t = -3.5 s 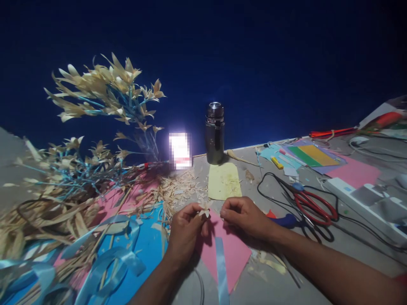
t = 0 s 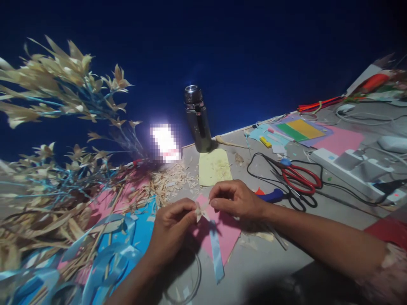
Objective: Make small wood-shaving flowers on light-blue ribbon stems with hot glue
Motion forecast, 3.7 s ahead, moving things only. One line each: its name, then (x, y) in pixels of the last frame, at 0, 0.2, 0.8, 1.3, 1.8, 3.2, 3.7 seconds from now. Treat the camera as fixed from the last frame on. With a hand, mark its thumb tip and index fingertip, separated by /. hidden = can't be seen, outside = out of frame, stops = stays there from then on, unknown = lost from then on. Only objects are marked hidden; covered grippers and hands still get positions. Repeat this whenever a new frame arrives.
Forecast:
small wood-shaving flower: (202, 211) (187, 212) (178, 203) (170, 202) (175, 202) (172, 201) hidden
left hand: (200, 211)/(200, 220) (189, 210)/(189, 222) (184, 203)/(183, 210) (178, 200)/(179, 206) (181, 202)/(182, 210) (183, 200)/(179, 206) (178, 197)/(176, 198)
right hand: (211, 205)/(212, 207) (211, 203)/(213, 208) (209, 215)/(209, 222) (208, 217)/(210, 224) (207, 219)/(209, 225) (210, 232)/(207, 222) (210, 211)/(211, 212)

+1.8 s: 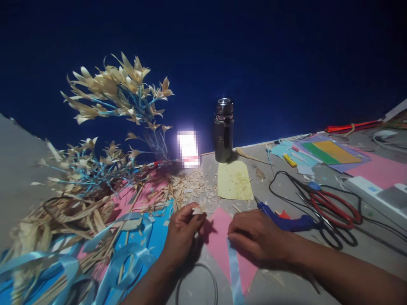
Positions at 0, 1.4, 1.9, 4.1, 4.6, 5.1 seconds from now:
long light-blue ribbon: (111, 258) (111, 258) (111, 258) (91, 292) outside outside
left hand: (205, 211)/(204, 220) (209, 210)/(201, 215) (204, 206)/(199, 206) (99, 294)/(100, 282) outside outside
right hand: (230, 235)/(230, 242) (230, 250)/(226, 238) (231, 226)/(231, 228) unknown

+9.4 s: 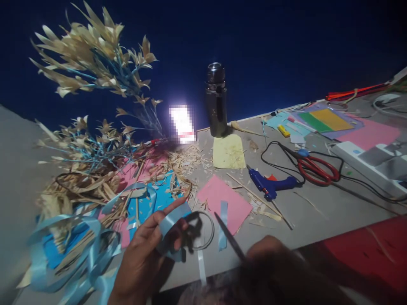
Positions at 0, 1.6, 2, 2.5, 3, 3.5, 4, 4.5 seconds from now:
small wood-shaving flower: hidden hidden hidden hidden (207, 217) (196, 214) (208, 217) (220, 221)
long light-blue ribbon: (108, 237) (128, 228) (118, 225) (114, 227) (23, 241) stops
black-handled scissors: (234, 242) (322, 198) stops
left hand: (168, 224)/(167, 228) (172, 236)/(165, 235) (158, 223)/(154, 225) (176, 213)/(171, 211) (187, 217)/(190, 214) (203, 215)/(200, 223) unknown
right hand: (252, 271)/(250, 269) (333, 196)/(336, 197) (257, 209)/(256, 214) (208, 206)/(214, 208) (214, 213)/(218, 218) (216, 215)/(221, 222) (237, 220)/(236, 222) (218, 212)/(221, 215)

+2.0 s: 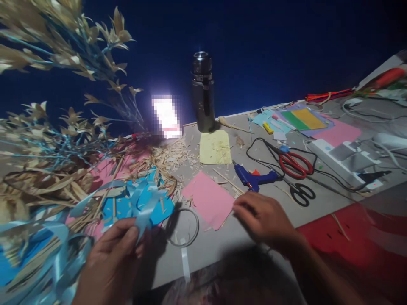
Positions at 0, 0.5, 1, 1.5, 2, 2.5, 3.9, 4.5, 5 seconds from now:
small wood-shaving flower: hidden hidden (189, 216) (178, 214) (191, 216) (203, 219) (160, 222) (136, 218) (31, 184)
long light-blue ribbon: (83, 233) (76, 236) outside stops
left hand: (135, 227)/(131, 228) (157, 214)/(152, 212) (169, 217)/(172, 214) (185, 215)/(182, 223) unknown
right hand: (240, 204)/(239, 210) (192, 205)/(199, 205) (197, 211)/(201, 216) (198, 214)/(203, 220) (220, 216)/(219, 218) (201, 210)/(204, 212) (210, 213)/(219, 226) (213, 221)/(221, 230) (211, 223)/(218, 232)

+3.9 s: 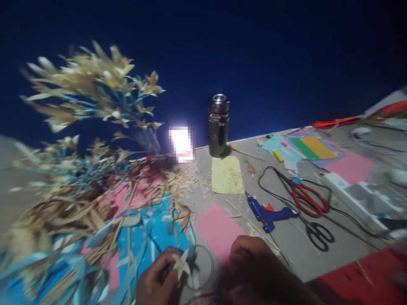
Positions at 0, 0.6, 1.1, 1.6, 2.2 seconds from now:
small wood-shaving flower: (181, 264) (159, 259) (70, 221) (49, 290) (205, 271)
left hand: (185, 259)/(181, 270) (152, 262)/(152, 269) (79, 227)/(69, 233) (54, 283)/(46, 293) (200, 273)/(201, 279)
right hand: (230, 258)/(238, 270) (230, 260)/(237, 271) (229, 264)/(236, 275) (224, 267)/(230, 277) (201, 287)/(216, 278)

